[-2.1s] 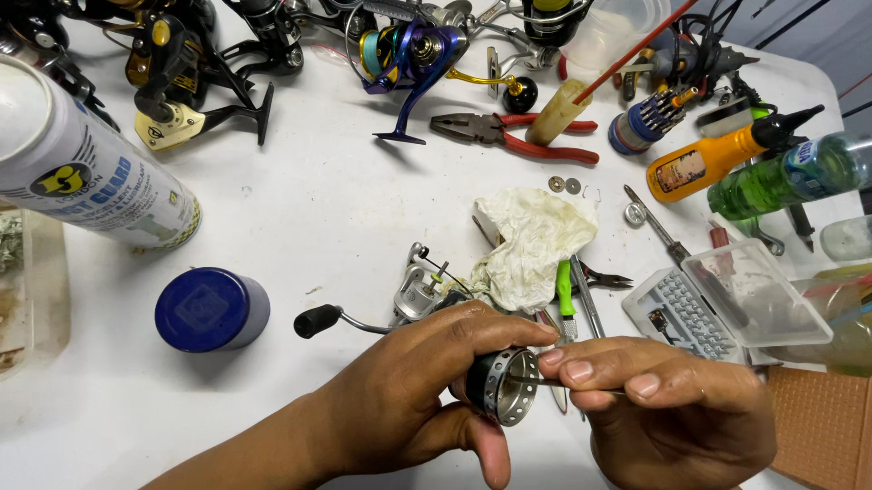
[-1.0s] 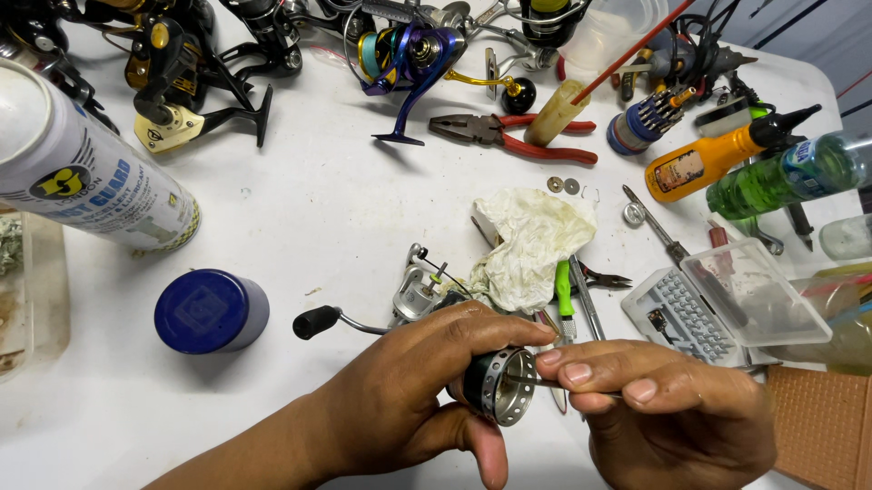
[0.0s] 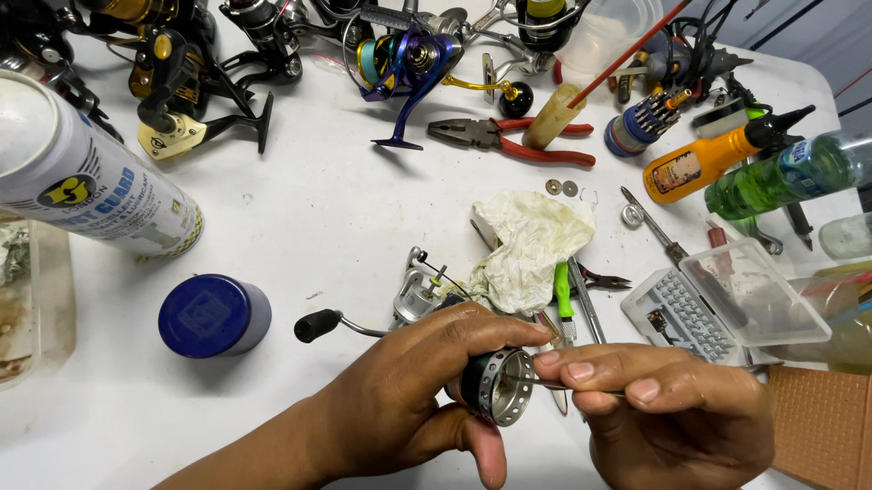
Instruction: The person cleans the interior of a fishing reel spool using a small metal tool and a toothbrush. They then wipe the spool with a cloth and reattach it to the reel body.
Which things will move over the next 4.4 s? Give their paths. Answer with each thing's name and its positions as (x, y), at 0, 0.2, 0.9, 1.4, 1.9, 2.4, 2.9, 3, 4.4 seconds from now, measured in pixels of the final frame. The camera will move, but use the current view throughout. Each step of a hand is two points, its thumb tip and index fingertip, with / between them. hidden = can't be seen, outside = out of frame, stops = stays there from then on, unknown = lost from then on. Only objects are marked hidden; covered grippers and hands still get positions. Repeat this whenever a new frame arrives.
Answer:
right hand: (591, 401)/(646, 396) (590, 414)/(637, 399) (593, 394)/(639, 391) (587, 413)/(625, 397) (590, 411)/(621, 398) (640, 436)/(629, 404) (586, 395)/(633, 387) (588, 396)/(631, 391) (580, 393)/(616, 397)

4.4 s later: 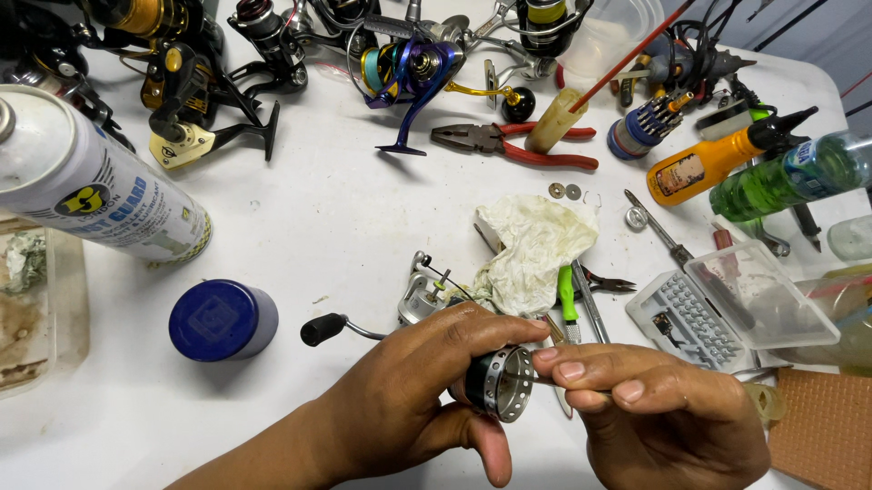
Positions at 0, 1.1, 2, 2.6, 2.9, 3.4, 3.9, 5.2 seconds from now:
black and silver reel spool: (496, 381) (476, 354) (518, 375) (522, 379) (523, 380) (522, 379) (519, 387) (530, 365)
thin metal pick tool: (555, 382) (573, 354) (583, 371) (565, 373) (567, 371) (565, 373) (562, 391) (559, 373)
left hand: (508, 463)/(532, 333) (523, 386)/(524, 337) (560, 452)/(536, 314) (556, 468)/(535, 318) (557, 469)/(537, 319) (558, 452)/(535, 316) (567, 438)/(527, 334) (548, 428)/(525, 310)
right hand: (581, 395)/(617, 399) (594, 350)/(642, 353) (601, 380)/(630, 369) (574, 385)/(605, 373) (570, 380)/(606, 371) (571, 387)/(598, 370) (568, 416)/(603, 393) (564, 405)/(601, 384)

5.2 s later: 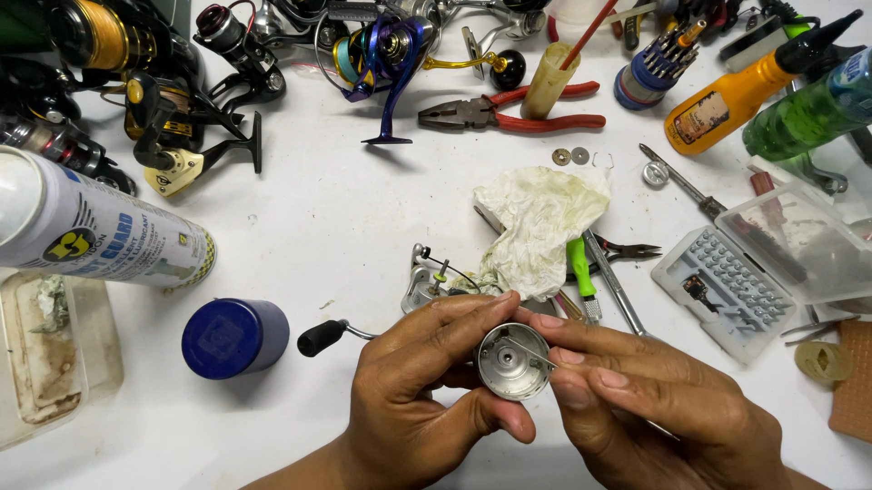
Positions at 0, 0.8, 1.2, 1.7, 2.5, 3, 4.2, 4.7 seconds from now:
right hand: (563, 395)/(594, 374) (564, 402)/(600, 388) (559, 393)/(595, 382) (567, 402)/(603, 387) (566, 397)/(602, 390) (561, 399)/(602, 393) (562, 399)/(599, 389) (569, 405)/(606, 394)

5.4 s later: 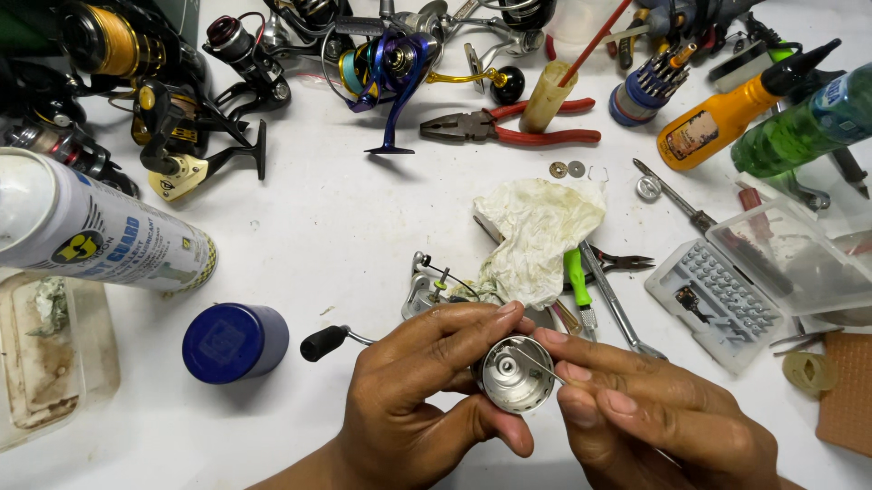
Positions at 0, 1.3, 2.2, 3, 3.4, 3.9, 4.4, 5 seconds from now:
right hand: (573, 412)/(608, 402) (566, 407)/(604, 389) (568, 407)/(600, 384) (574, 406)/(605, 389) (564, 438)/(600, 398) (574, 430)/(610, 405) (578, 404)/(600, 380) (563, 435)/(605, 405)

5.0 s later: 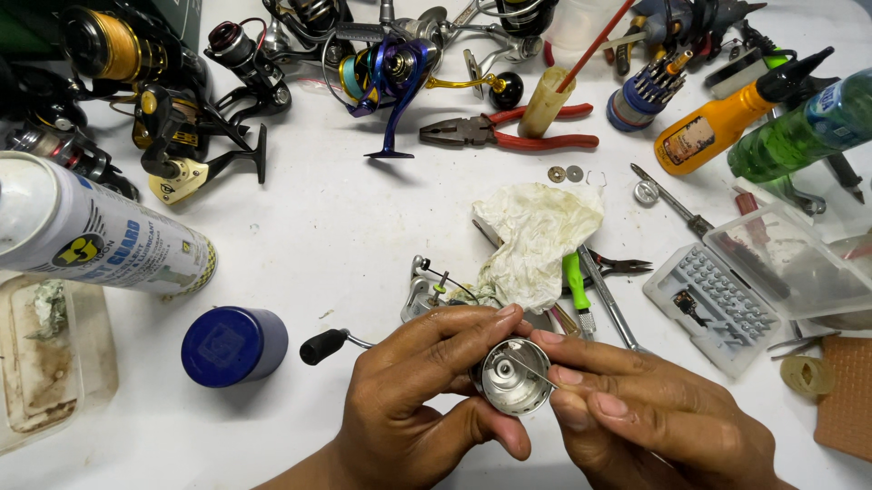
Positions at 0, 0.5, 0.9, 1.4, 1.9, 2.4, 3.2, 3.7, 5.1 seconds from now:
right hand: (562, 437)/(603, 407) (569, 424)/(597, 397) (567, 420)/(602, 394) (560, 434)/(593, 396) (557, 444)/(585, 413) (559, 427)/(598, 413) (543, 416)/(582, 402) (560, 407)/(601, 404) (550, 408)/(597, 401)

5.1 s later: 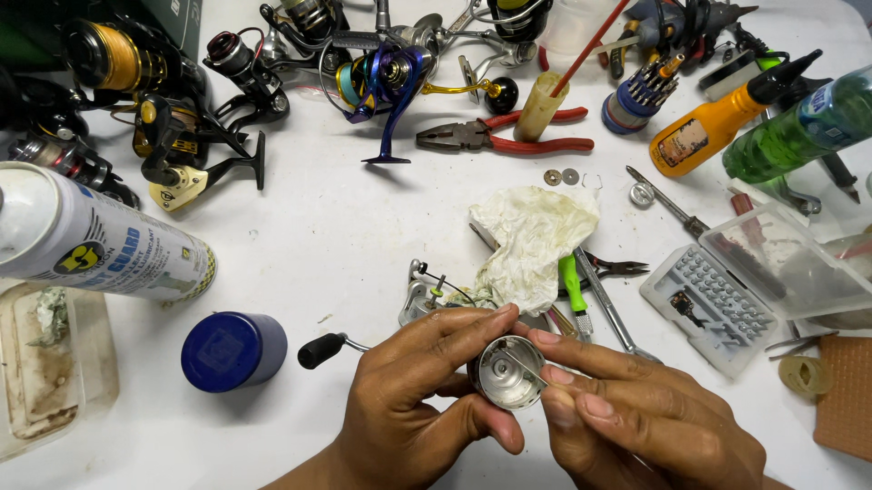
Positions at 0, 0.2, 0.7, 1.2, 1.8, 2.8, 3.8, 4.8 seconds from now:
left hand: (532, 432)/(507, 316) (532, 430)/(509, 316) (532, 431)/(507, 318) (532, 431)/(504, 318) (528, 428)/(502, 316) (531, 430)/(504, 317) (522, 403)/(501, 304) (524, 405)/(502, 302)
right hand: (545, 408)/(589, 400) (545, 403)/(587, 400) (540, 408)/(580, 400) (543, 407)/(589, 404) (534, 409)/(572, 397) (542, 407)/(585, 401) (537, 404)/(574, 396) (529, 402)/(568, 393)

